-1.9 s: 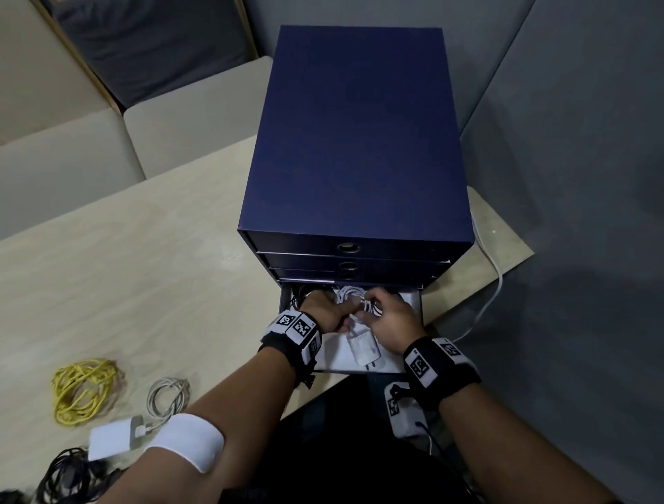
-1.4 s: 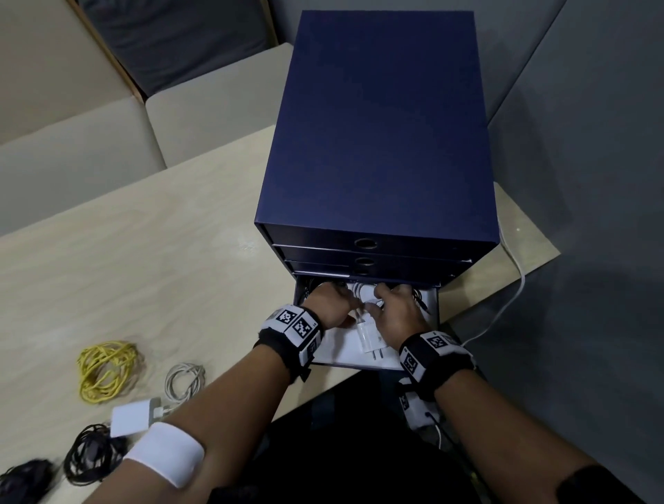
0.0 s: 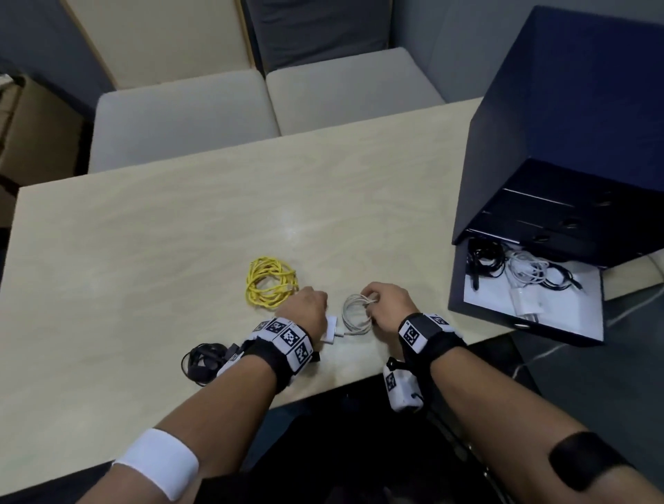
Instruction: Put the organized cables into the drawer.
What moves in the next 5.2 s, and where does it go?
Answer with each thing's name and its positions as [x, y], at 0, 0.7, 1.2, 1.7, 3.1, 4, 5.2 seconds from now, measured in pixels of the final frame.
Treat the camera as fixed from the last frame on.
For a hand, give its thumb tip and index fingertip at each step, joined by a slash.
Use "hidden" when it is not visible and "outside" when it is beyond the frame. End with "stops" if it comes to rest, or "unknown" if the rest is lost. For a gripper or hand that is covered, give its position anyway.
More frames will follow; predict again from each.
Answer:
square white adapter with coiled grey cable: [345, 319] [469, 283] [513, 296] [506, 298] [488, 295] stops
coiled black cable: [275, 338] [275, 338] [275, 338] [275, 338] [276, 351] [357, 313] [558, 288]
coiled black cable: [209, 363] [209, 363] [209, 363] [209, 363] [224, 362] [304, 340] [514, 301]
left hand: [320, 321]/[322, 308] [446, 294]/[451, 266] [491, 291]/[500, 283] [490, 283]/[491, 279] [203, 340]/[205, 319] [286, 324]/[291, 322] [518, 280]/[512, 278]
right hand: [378, 306]/[364, 298] [499, 277]/[487, 265] [535, 296]/[520, 290] [527, 299]/[508, 290] [272, 346]/[284, 321] [364, 301]/[364, 295] [579, 290]/[581, 275]

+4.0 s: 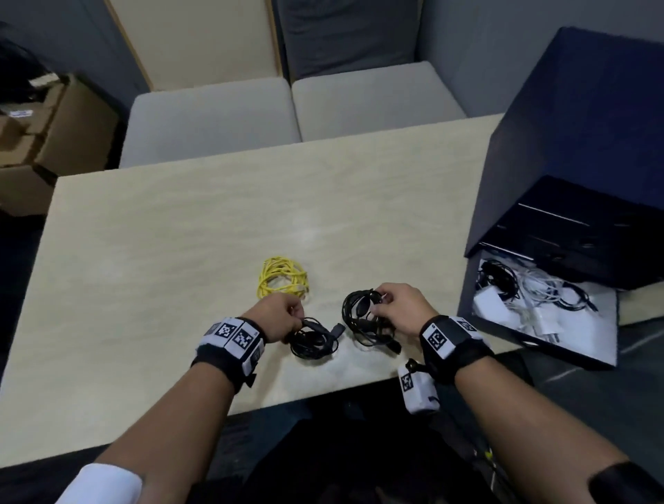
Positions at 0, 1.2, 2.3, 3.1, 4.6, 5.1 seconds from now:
coiled black cable: [367, 317] [566, 311] [570, 317] [588, 306] stops
coiled black cable: [313, 339] [534, 318] [555, 326] hidden hidden [552, 325]
coiled yellow cable: [282, 280] [282, 280] [282, 280] [282, 280] [500, 290] [541, 288]
left hand: [298, 321]/[303, 319] [534, 298]/[528, 296] [543, 318]/[559, 313] [437, 259]/[441, 249] [483, 280]/[479, 269] [542, 293]/[518, 280]
right hand: [375, 306]/[376, 300] [598, 313]/[601, 298] [571, 344]/[582, 335] [484, 274]/[489, 275] [511, 293]/[523, 289] [549, 281]/[558, 284]

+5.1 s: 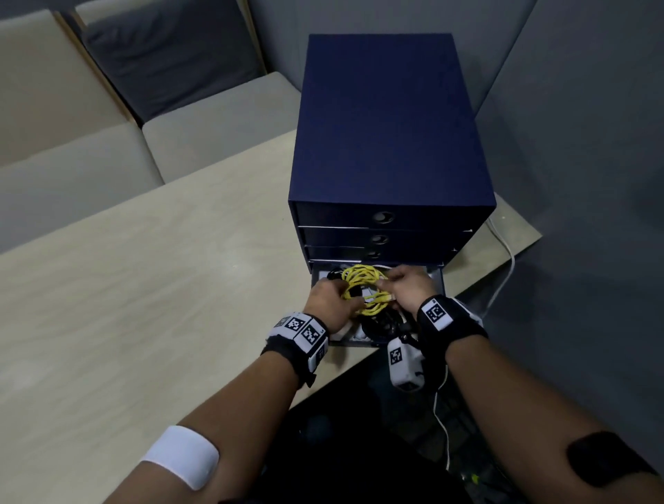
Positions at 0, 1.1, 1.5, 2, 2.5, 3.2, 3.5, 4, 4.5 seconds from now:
coiled yellow cable: [366, 289] [357, 279] [355, 280] [357, 281] [354, 281] [372, 249] [372, 249] hidden hidden
dark blue drawer with white lining: [378, 307] [378, 307] [378, 307] [378, 307] [378, 307] [380, 283] [378, 273] [371, 258] [372, 258]
left hand: [364, 296]/[348, 286] [363, 297]/[351, 266] [371, 297]/[359, 265] [374, 309]/[369, 275] [380, 320]/[369, 282] [361, 225]/[362, 211] [317, 165]/[310, 145] [322, 166]/[317, 147] [324, 166]/[318, 146]
right hand: [375, 278]/[385, 277] [366, 307]/[370, 292] [380, 323]/[379, 280] [371, 315]/[378, 290] [388, 346]/[382, 300] [387, 298]/[385, 266] [371, 297]/[376, 292] [367, 276]/[365, 261] [367, 284]/[371, 257]

